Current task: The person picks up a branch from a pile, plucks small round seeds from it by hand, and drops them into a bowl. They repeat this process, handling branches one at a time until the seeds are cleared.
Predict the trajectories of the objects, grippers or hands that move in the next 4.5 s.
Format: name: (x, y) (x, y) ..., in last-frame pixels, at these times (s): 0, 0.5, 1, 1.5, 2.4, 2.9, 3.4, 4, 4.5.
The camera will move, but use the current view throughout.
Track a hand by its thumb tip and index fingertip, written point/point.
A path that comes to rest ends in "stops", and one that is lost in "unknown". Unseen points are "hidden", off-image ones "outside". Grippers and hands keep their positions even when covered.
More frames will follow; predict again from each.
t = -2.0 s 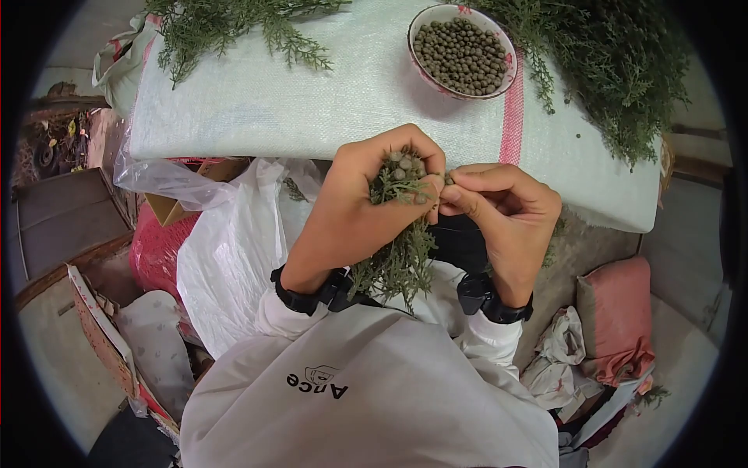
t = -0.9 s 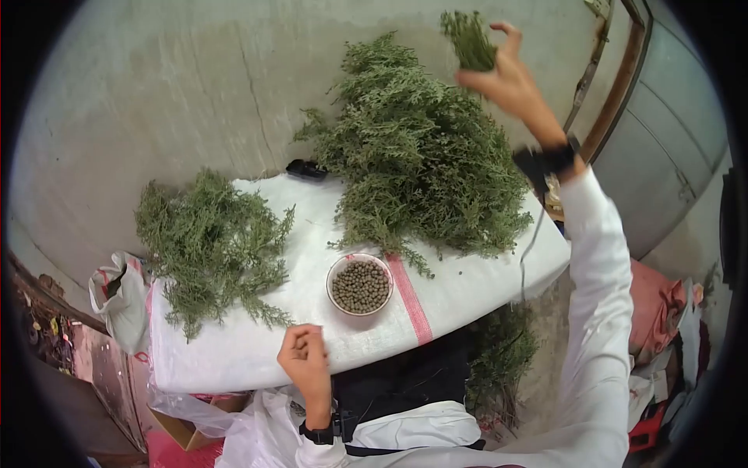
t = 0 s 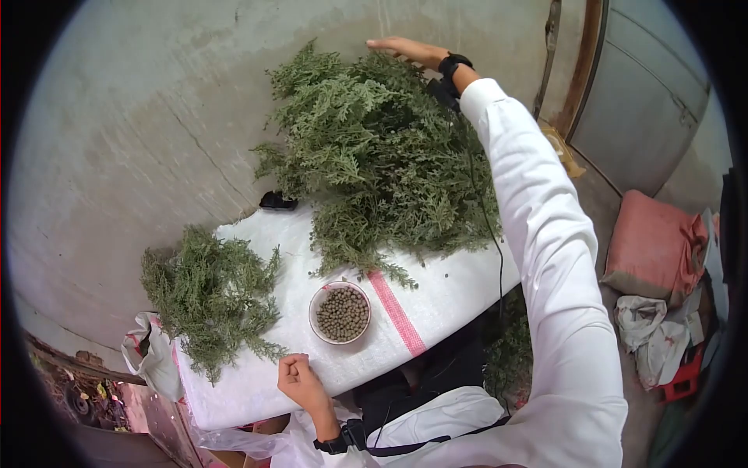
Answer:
green cypress sprig: hidden hidden hidden hidden (297, 368) (313, 389) (304, 382) (332, 380) (326, 379)
left hand: (300, 356)/(303, 362) (300, 356)/(304, 362) (302, 356)/(305, 359) (304, 357)/(305, 357) (273, 362)/(275, 354) (282, 370)/(281, 365) (293, 378)/(288, 365) (329, 378)/(330, 361) (330, 374)/(320, 361)
right hand: (374, 56)/(381, 45) (448, 58)/(444, 58) (406, 68)/(379, 51) (249, 276)/(234, 270) (319, 358)/(303, 353) (327, 390)/(301, 383) (336, 376)/(321, 355) (354, 382)/(343, 345) (357, 381)/(346, 349)

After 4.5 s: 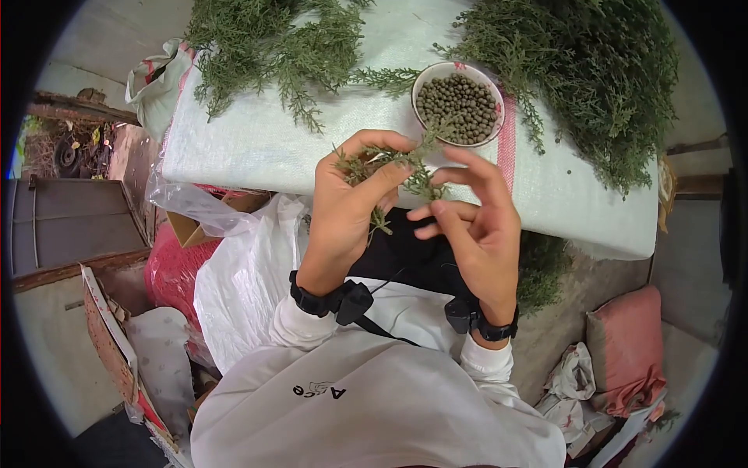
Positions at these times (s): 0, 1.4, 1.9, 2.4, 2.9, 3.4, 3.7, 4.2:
green cypress sprig: (392, 173) (383, 212) (354, 189) (345, 191) (373, 215) (389, 227) (394, 226) (403, 228)
left hand: (403, 170)/(402, 143) (399, 184)/(408, 188) (352, 150)/(369, 145) (348, 144)/(359, 136) (379, 158)/(386, 160) (400, 171)/(397, 167) (406, 171)/(404, 165) (419, 181)/(411, 173)
right hand: (439, 205)/(455, 151) (416, 216)/(423, 157) (449, 150)/(445, 126) (457, 115)/(451, 104) (439, 145)/(441, 125) (436, 179)/(440, 155) (437, 183)/(440, 157) (449, 189)/(448, 165)

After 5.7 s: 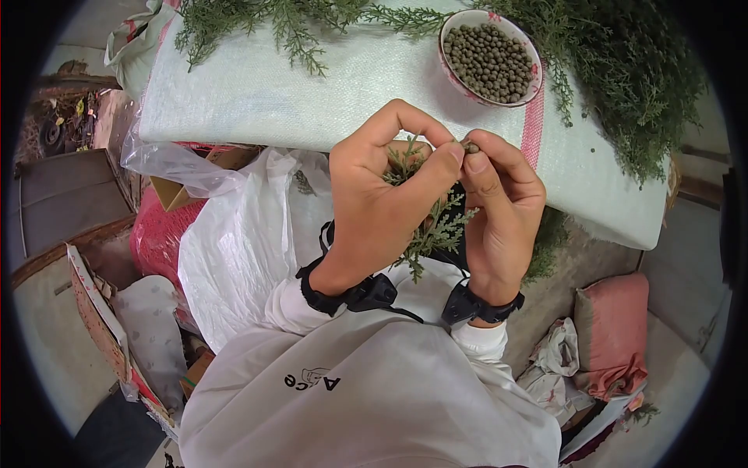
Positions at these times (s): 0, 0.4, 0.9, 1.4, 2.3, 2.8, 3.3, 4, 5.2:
green cypress sprig: (427, 208) (429, 207) (415, 205) (411, 205) (428, 203) (441, 244) (449, 270) (495, 165) (404, 184)
small round seed: (471, 149) (474, 143) (463, 150) (455, 149) (469, 145) (506, 180) (535, 205) (545, 123) hidden
left hand: (454, 148)/(445, 147) (457, 146)/(446, 147) (447, 152)/(438, 148) (438, 154)/(434, 146) (453, 145)/(450, 138) (495, 177)/(492, 168) (513, 195)/(513, 188) (540, 112)/(538, 112) (362, 89)/(379, 91)
right hand: (474, 165)/(476, 134) (478, 161)/(478, 131) (468, 163)/(467, 135) (460, 162)/(460, 139) (474, 156)/(474, 132) (512, 202)/(516, 164) (538, 225)/(548, 183) (548, 136)/(548, 113) (419, 219)/(412, 176)

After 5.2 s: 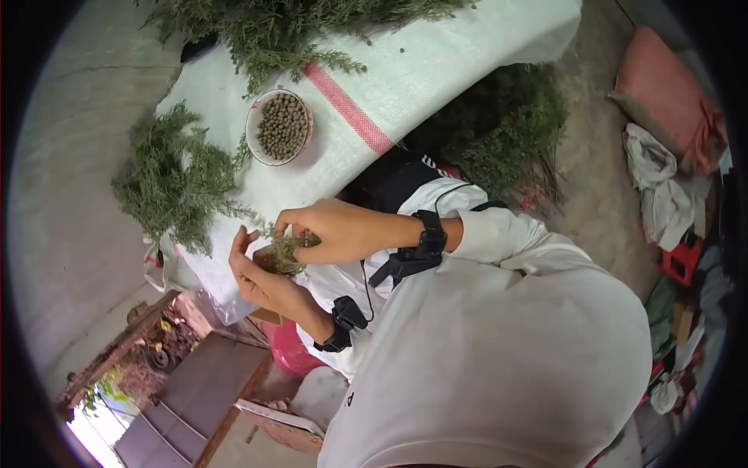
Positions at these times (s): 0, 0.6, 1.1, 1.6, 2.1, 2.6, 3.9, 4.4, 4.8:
green cypress sprig: (284, 248) (269, 254) (262, 251) (258, 246) (270, 233) (234, 226) (241, 210) (235, 217) (238, 228)
small cypress sprig piece: hidden hidden (275, 122) (264, 134) (282, 142) (259, 184) (259, 168) (262, 179) (265, 175)
left hand: (233, 253)/(246, 233) (242, 245)/(253, 217) (238, 235)/(251, 208) (236, 225)/(235, 215) (244, 204)/(246, 202) (226, 200)/(227, 199) (232, 181)/(230, 181) (236, 192)/(231, 193) (240, 202)/(232, 194)
right hand: (303, 252)/(289, 238) (300, 156)/(289, 154) (269, 120)/(266, 115) (264, 133)/(256, 124) (266, 141)/(261, 136) (237, 157)/(236, 154) (241, 169)/(245, 159) (246, 182)/(246, 173) (251, 188)/(250, 177)

